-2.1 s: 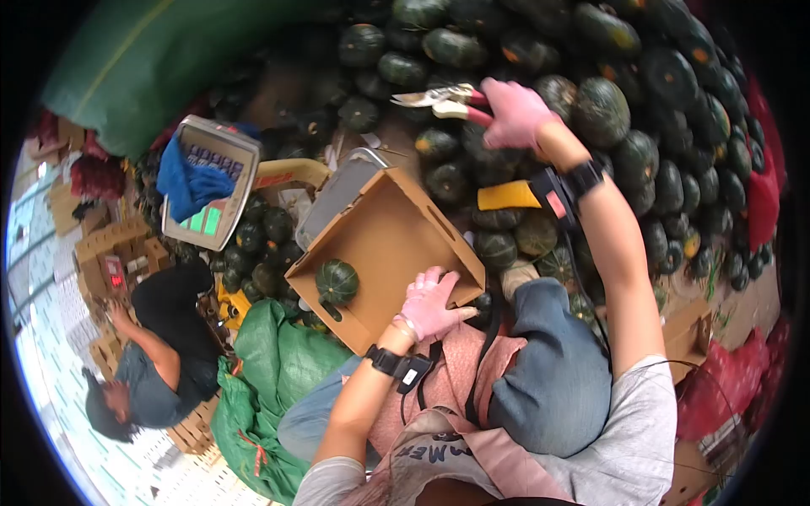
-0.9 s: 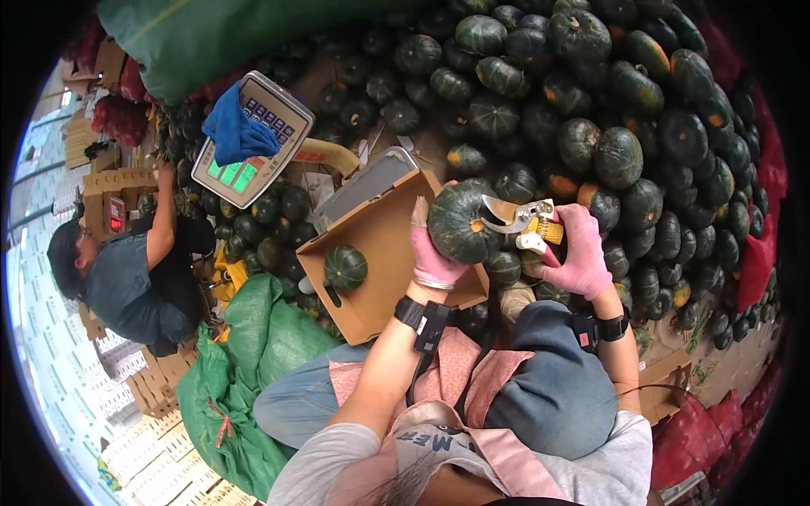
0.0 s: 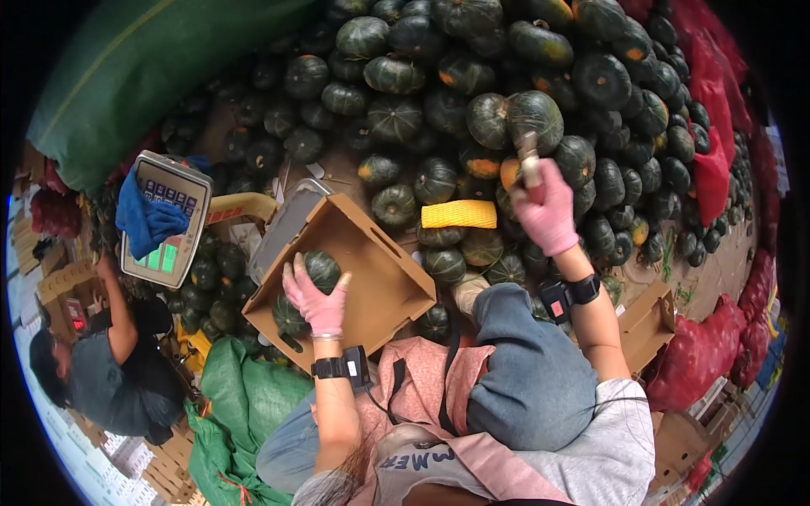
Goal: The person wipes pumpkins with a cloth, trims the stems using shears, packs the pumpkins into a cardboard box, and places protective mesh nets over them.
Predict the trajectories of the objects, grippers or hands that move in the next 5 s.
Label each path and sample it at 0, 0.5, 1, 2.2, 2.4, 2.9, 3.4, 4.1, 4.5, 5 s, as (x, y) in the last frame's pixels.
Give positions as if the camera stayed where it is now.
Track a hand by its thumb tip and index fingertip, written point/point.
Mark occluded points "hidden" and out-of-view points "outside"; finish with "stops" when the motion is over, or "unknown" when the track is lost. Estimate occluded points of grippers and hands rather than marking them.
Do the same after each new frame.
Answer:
red-handled pruning shears: (529, 164) (621, 148) (624, 148) (534, 182) (510, 200) (450, 205) (480, 206) (544, 163) (533, 173) (563, 192)
dark green pumpkin: (573, 162) (573, 162) (576, 163) (457, 215) (450, 214) (451, 225) (409, 230) (340, 244) stops
left hand: (348, 275)/(297, 255) (343, 260)/(295, 242) (408, 246)/(385, 214) (407, 200)/(436, 182) (400, 203)/(423, 187) (446, 227)/(434, 196) (394, 241)/(387, 209) (320, 256)/(311, 233) (380, 142)/(369, 115) (335, 78)/(317, 50)
right hand: (518, 186)/(526, 173) (594, 167)/(600, 162) (587, 159)/(598, 160) (513, 230)/(521, 189) (499, 228)/(513, 203) (474, 229)/(485, 207) (500, 226)/(499, 198) (535, 204)/(543, 158) (543, 200)/(542, 176) (562, 210)/(571, 197)

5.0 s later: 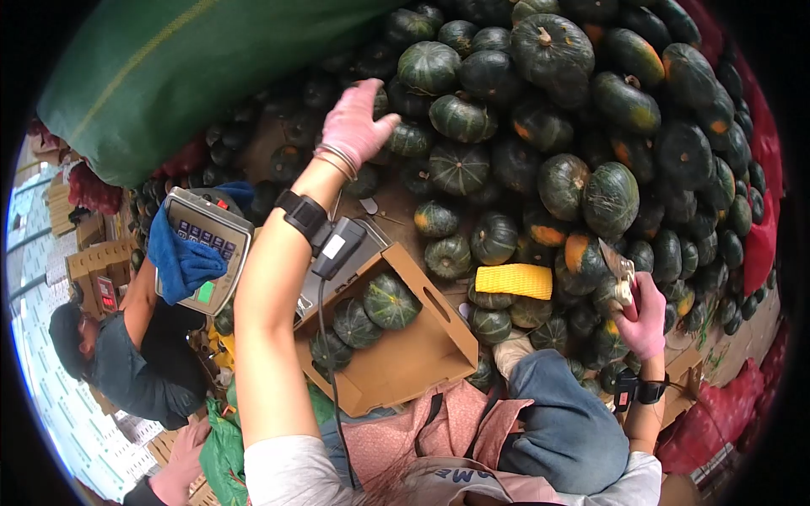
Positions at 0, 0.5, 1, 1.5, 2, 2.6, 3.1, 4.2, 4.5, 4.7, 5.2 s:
red-handled pruning shears: (623, 281) (620, 281) (608, 279) (612, 277) (645, 250) (645, 267) (609, 261) (526, 331) (524, 332) (523, 334) (542, 296)
dark green pumpkin: (371, 99) (371, 99) (326, 118) (344, 123) (334, 134) stops
green striped pumpkin with orange patch: (494, 238) (494, 238) (494, 238) (494, 238) (497, 233) (495, 233) (412, 335) (435, 321) stops
left hand: (395, 118)/(376, 81) (349, 141)/(324, 108) (315, 105)/(312, 106) (358, 145)/(322, 126) (507, 257)/(488, 198) (486, 239)/(477, 211) (373, 354)/(392, 318) (412, 364)/(411, 300) (422, 341)/(404, 299) (425, 344)/(399, 301) (438, 345)/(395, 306)
right hand: (618, 300)/(630, 288) (616, 306)/(623, 279) (607, 306)/(612, 280) (611, 300)/(614, 279) (611, 287)/(626, 254) (611, 301)/(623, 272) (574, 311)/(572, 271) (552, 346)/(563, 338) (556, 345)/(567, 338) (549, 348)/(563, 337) (561, 316)/(573, 311)

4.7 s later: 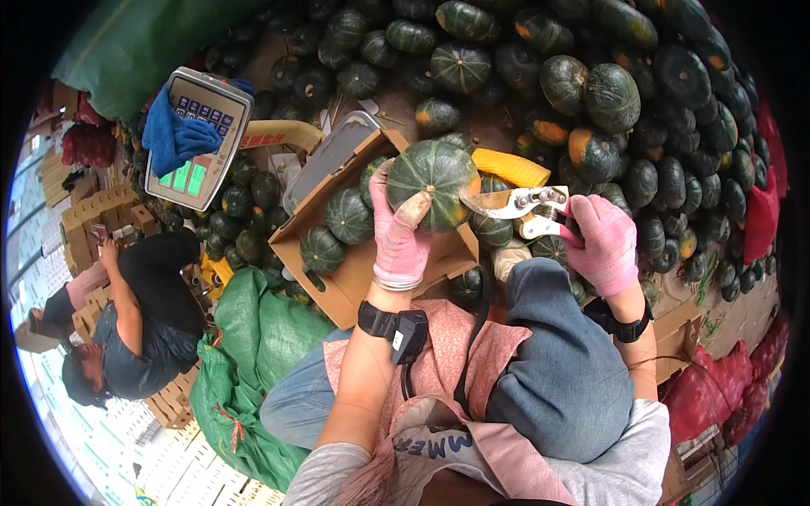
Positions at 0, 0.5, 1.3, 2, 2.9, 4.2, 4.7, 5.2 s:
red-handled pruning shears: (529, 206) (547, 174) (561, 176) (535, 187) (524, 191) (649, 156) (693, 179) (678, 158)
green striped pumpkin with orange patch: (433, 185) (436, 184) (430, 174) (432, 176) (429, 178) (418, 243) stops
green striped pumpkin with orange patch: (518, 67) (518, 67) (518, 67) (518, 67) (518, 67) (518, 67) (495, 79) (455, 102)
left hand: (424, 199)/(398, 160) (439, 201)/(393, 166) (429, 194)/(388, 163) (431, 193)/(395, 165) (431, 197)/(391, 170) (492, 135)/(482, 84) (532, 88)/(546, 53) (450, 107)/(452, 69)
right hand: (557, 226)/(572, 211) (568, 198)/(580, 193) (578, 209)/(587, 198) (560, 212)/(570, 202) (550, 216)/(560, 205) (606, 204)/(606, 159) (671, 205)/(672, 167) (642, 202)/(648, 152)

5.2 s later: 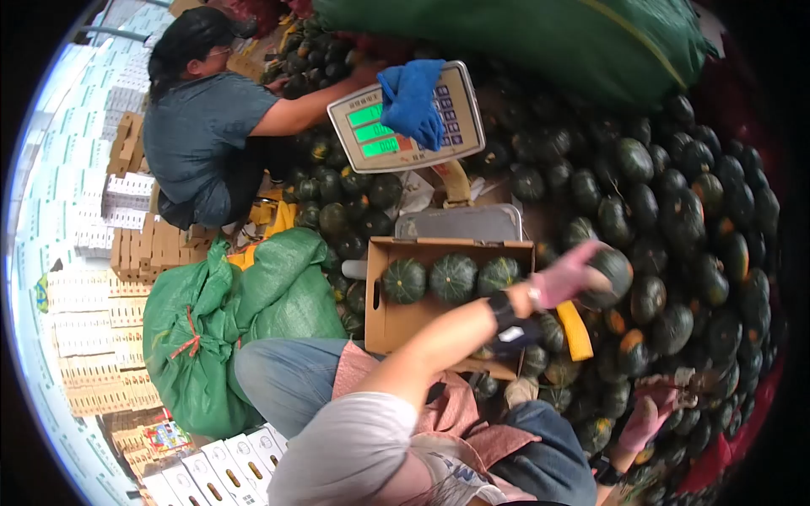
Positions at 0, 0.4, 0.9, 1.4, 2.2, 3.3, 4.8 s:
red-handled pruning shears: (683, 386) (671, 384) (675, 389) (640, 404) (631, 402) (637, 415) (639, 402)
green striped pumpkin with orange patch: (604, 276) (501, 297) (434, 319) (438, 329) stops
dark green pumpkin: (532, 357) (532, 357) (532, 357) (532, 357) hidden (515, 353) (394, 323)
left hand: (607, 282)/(616, 255) (457, 267)/(511, 270) (438, 339)/(433, 297) (471, 302)/(478, 286) (605, 363)/(614, 344) (528, 373)/(536, 365) (375, 309)/(384, 289)
right hand: (646, 401)/(669, 372) (626, 406)/(642, 375) (638, 397)/(649, 381) (610, 404)/(623, 393) (602, 392)/(620, 383) (607, 415)/(630, 391) (615, 403)/(618, 398)

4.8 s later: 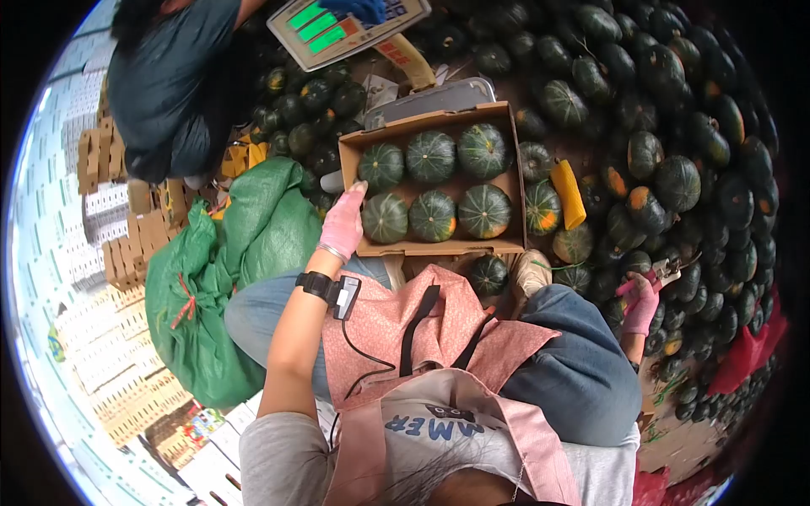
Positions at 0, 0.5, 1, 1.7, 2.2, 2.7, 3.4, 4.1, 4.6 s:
blue cloth: (358, 8) (358, 8) (358, 8) (358, 8) (358, 8) outside (324, 394) (301, 306) (366, 219)
green striped pumpkin with orange patch: (485, 211) (485, 211) (485, 211) (485, 211) (485, 211) (487, 217) (288, 216) (297, 281) (333, 240)
left hand: (358, 207)/(364, 184) (319, 271)/(304, 235) (345, 318)/(353, 291) (238, 467)/(243, 476) (451, 219)/(445, 201) (489, 237)/(480, 188) (250, 216)/(278, 186) (258, 277)/(289, 237) (323, 246)/(323, 203)
right hand: (640, 275)/(641, 270) (639, 276)/(658, 295) (676, 299)/(682, 296) outside (401, 64)/(435, 63) (337, 12)/outside outside/(238, 494) (246, 339)/(247, 288) (320, 243)/(360, 216)

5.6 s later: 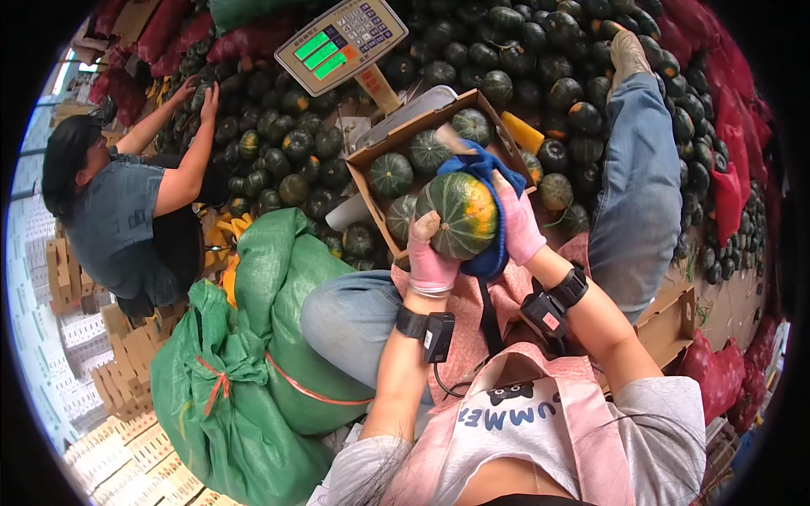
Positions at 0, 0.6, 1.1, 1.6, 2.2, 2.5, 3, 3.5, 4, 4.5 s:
blue cloth: (489, 196) (481, 192) (496, 185) (508, 197) (594, 171) (488, 133) (473, 145) (373, 29) (394, 17) (194, 175)
green striped pumpkin with orange patch: (456, 215) (439, 209) (455, 210) (475, 219) (495, 176) hidden hidden hidden hidden hidden
left hand: (429, 213)/(446, 188) (443, 205)/(423, 182) (449, 208)/(435, 182) (483, 219)/(466, 193) (520, 201)/(511, 184) (462, 228)/(446, 219) (373, 211)/(361, 184) (403, 216)/(390, 190) (415, 197)/(410, 179) (387, 222)/(371, 205)
right hand: (493, 172)/(470, 166) (474, 207)/(473, 171) (484, 186)/(475, 159) (506, 181)/(490, 173) (634, 161)/(632, 151) (462, 110)/(484, 98) (477, 150)/(460, 124) outside outside (257, 195)/(224, 195)

